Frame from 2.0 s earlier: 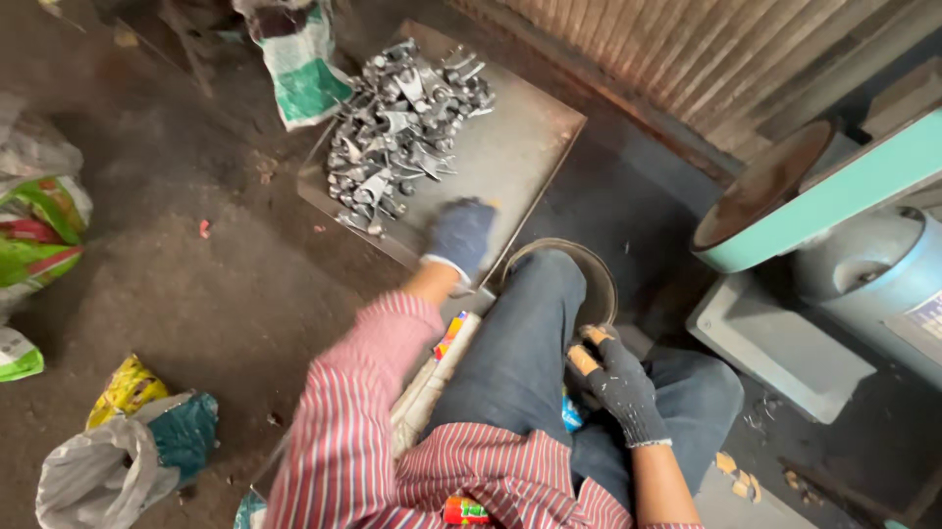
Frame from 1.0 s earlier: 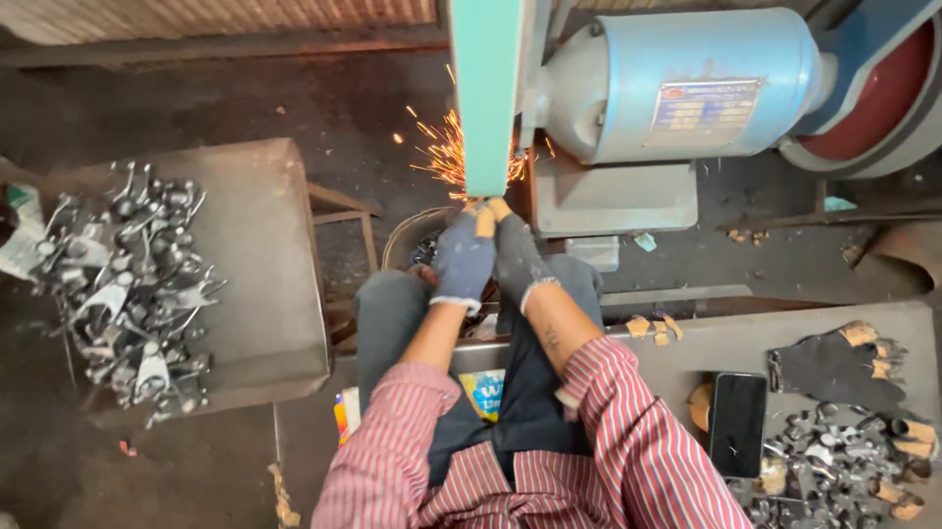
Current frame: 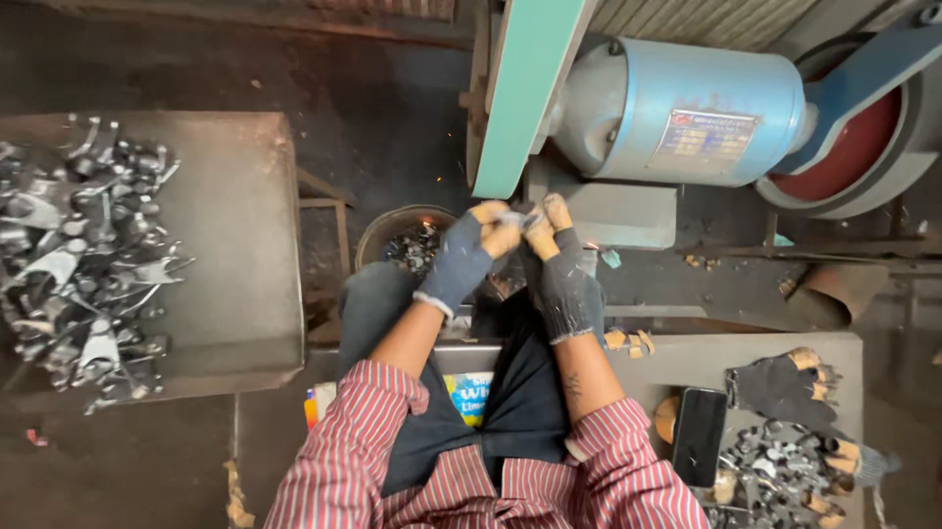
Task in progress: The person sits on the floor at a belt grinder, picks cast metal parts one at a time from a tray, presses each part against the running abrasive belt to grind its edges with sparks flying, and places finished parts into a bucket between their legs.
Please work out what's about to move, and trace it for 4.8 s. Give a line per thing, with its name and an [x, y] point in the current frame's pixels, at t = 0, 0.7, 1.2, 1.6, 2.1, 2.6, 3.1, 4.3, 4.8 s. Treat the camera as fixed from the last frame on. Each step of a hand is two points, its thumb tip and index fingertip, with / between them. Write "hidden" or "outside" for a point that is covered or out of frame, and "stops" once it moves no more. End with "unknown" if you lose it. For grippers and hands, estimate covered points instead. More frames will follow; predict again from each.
cast metal fork part: [514, 219] [494, 206] [496, 215] [487, 206] [510, 208] [514, 212] [500, 246] [496, 293] [485, 218]
left hand: [512, 241]/[501, 216] [489, 219]/[484, 215] [494, 224]/[489, 211] [476, 211]/[479, 201] [498, 209]/[501, 208] [514, 224]/[513, 222] [503, 275]/[512, 230] [511, 324]/[507, 262] [494, 222]/[503, 225]
right hand: [533, 229]/[539, 206] [492, 216]/[493, 220] [495, 214]/[483, 218] [486, 210]/[483, 209] [517, 208]/[508, 210] [527, 234]/[524, 220] [496, 279]/[493, 230] [497, 312]/[483, 289] [479, 230]/[475, 224]

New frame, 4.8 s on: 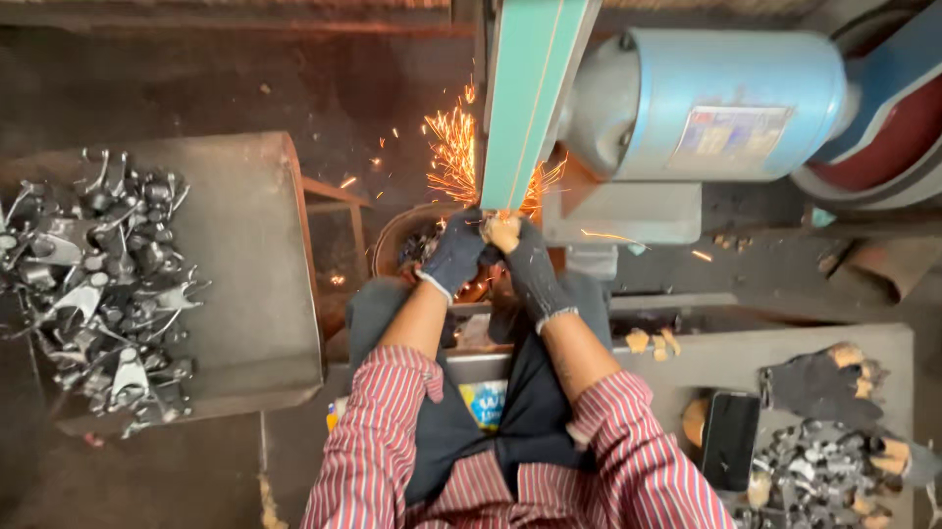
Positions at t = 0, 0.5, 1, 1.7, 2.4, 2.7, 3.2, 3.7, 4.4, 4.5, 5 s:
cast metal fork part: [497, 220] [507, 262] [486, 209] [543, 196] hidden hidden hidden hidden hidden hidden hidden
cast metal fork part: hidden hidden hidden hidden hidden hidden [411, 323] [477, 295] [515, 206] [522, 210] [536, 213]
left hand: [506, 224]/[516, 227] [514, 287]/[521, 246] [482, 220]/[482, 211] [544, 223]/[544, 213] [504, 451]/[491, 410] [190, 365]/[129, 371] [379, 340]/[355, 316] [463, 304]/[467, 303] [506, 214]/[507, 207] [515, 218]/[514, 211] [532, 236]/[537, 229]
right hand: [491, 233]/[487, 226] [505, 272]/[503, 239] [492, 214]/[487, 221] [555, 197]/[547, 191] [474, 418]/[416, 386] [438, 358]/[440, 306] [436, 346]/[430, 304] [484, 315]/[472, 284] [525, 215]/[516, 212] [526, 214]/[514, 215] [548, 222]/[540, 211]

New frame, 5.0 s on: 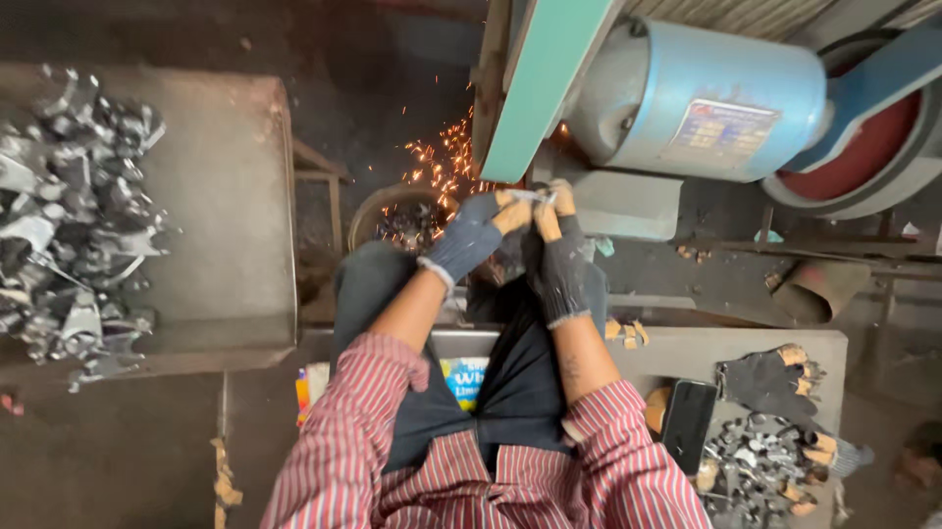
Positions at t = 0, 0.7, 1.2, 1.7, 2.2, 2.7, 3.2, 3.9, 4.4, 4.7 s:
cast metal fork part: [531, 195] [500, 189] [497, 200] [488, 187] [520, 191] [496, 234] [490, 199] [501, 245] [488, 229] [491, 241]
left hand: [525, 217]/[529, 212] [486, 207]/[488, 197] [496, 217]/[494, 206] [475, 196]/[478, 190] [514, 198]/[512, 193] [488, 265]/[494, 212] [497, 213]/[508, 203] [505, 279]/[512, 248] [476, 212]/[489, 212] [491, 265]/[500, 230]
right hand: [543, 205]/[534, 194] [496, 196]/[491, 201] [500, 202]/[485, 201] [491, 195]/[488, 197] [529, 195]/[517, 198] [487, 262]/[493, 244] [476, 220]/[472, 207] [496, 293]/[490, 236] [499, 211]/[474, 214] [506, 205]/[497, 211]

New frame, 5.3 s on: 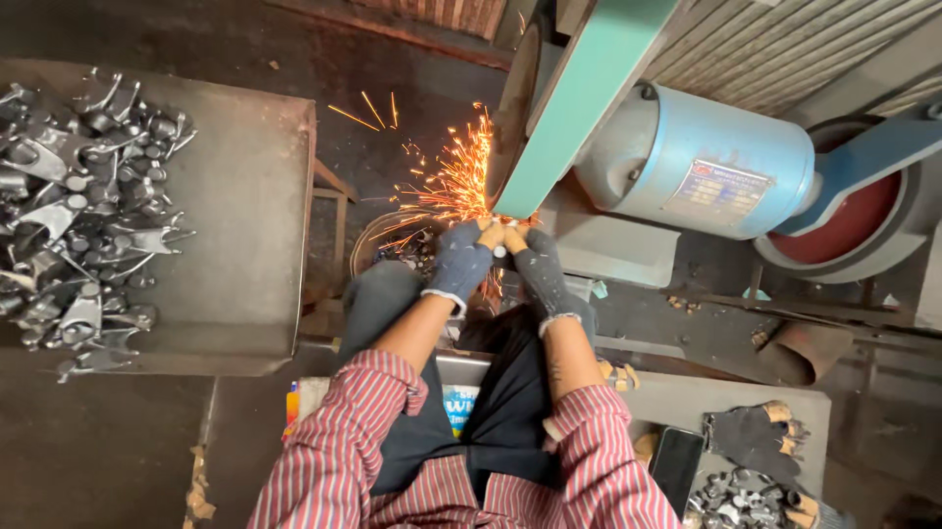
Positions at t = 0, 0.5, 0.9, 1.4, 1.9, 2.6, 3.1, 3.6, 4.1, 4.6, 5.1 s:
cast metal fork part: [505, 231] [532, 223] hidden hidden hidden hidden hidden hidden hidden hidden hidden
cast metal fork part: hidden hidden hidden [476, 280] [499, 231] [510, 223] [522, 253] [504, 223] [504, 224] [499, 223] [527, 228]
left hand: [497, 226]/[494, 225] [541, 235]/[552, 221] [174, 314]/[157, 285] [467, 317]/[461, 267] [494, 255]/[488, 244] [506, 227]/[508, 226] [512, 271]/[510, 246] [495, 237]/[495, 230] [506, 238]/[501, 226] [494, 228]/[501, 224] [519, 229]/[517, 228]
right hand: [506, 231]/[496, 237] [543, 216]/[528, 217] [474, 294]/[481, 273] [485, 289]/[476, 268] [509, 227]/[482, 229] [523, 230]/[508, 227] [533, 261]/[546, 235] [500, 226]/[493, 230] [524, 224]/[496, 217] [504, 228]/[499, 232] [538, 231]/[529, 231]

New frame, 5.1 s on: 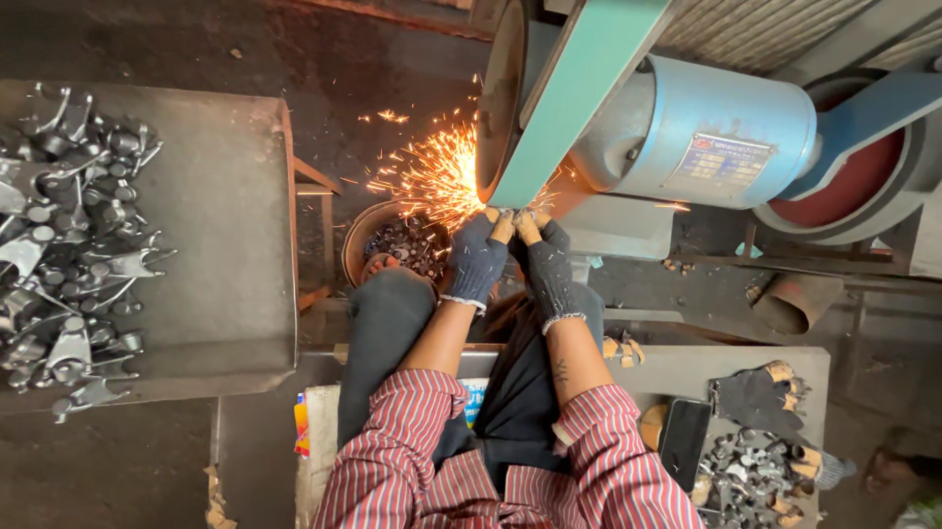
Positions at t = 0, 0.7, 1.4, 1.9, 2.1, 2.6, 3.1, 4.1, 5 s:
cast metal fork part: [515, 213] [497, 260] [496, 243] [503, 271] [501, 301] [489, 218] [497, 259] [529, 205] hidden
left hand: [507, 215]/[505, 214] [494, 291]/[494, 240] [494, 237]/[503, 227] [505, 311]/[484, 245] [513, 335]/[514, 274] [496, 222]/[505, 225] [493, 269]/[503, 245] [535, 221]/[531, 231] [85, 305]/[80, 304]
right hand: [526, 215]/[517, 215] [493, 275]/[501, 255] [481, 260]/[489, 226] [486, 303]/[486, 276] [511, 293]/[490, 275] [483, 231]/[480, 229] [506, 237]/[495, 244] [550, 199]/[529, 199] [429, 341]/[434, 304]

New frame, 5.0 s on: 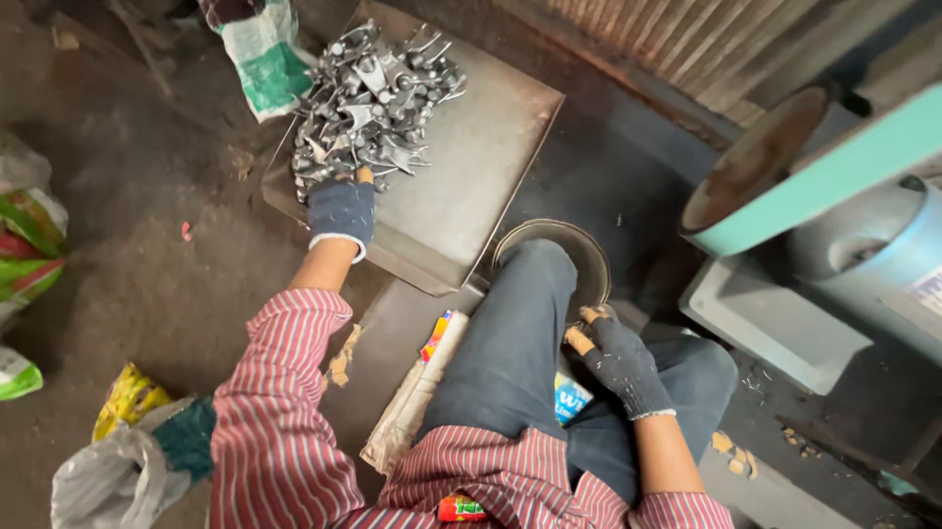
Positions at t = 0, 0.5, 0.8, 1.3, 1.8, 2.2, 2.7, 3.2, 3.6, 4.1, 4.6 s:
cast metal fork part: hidden [528, 247] [644, 311] [673, 258] [682, 262] [710, 283] [679, 257] [677, 263] [686, 264] [687, 266] [706, 277]
left hand: [364, 178]/[357, 177] [514, 240]/[507, 203] [633, 313]/[634, 299] [665, 267]/[672, 254] [679, 265]/[679, 263] [700, 297]/[699, 285] [663, 265]/[667, 256] [670, 271]/[663, 260] [664, 277]/[675, 282] [680, 268]/[681, 268] [700, 283]/[697, 279]
right hand: [572, 337]/[587, 312] [579, 321]/[583, 296] [661, 318]/[644, 305] [671, 254]/[656, 253] [691, 272]/[673, 266] [730, 295]/[732, 283] [675, 259]/[662, 258] [699, 267]/[675, 255] [680, 269]/[672, 269] [694, 273]/[684, 271] [710, 289]/[699, 281]

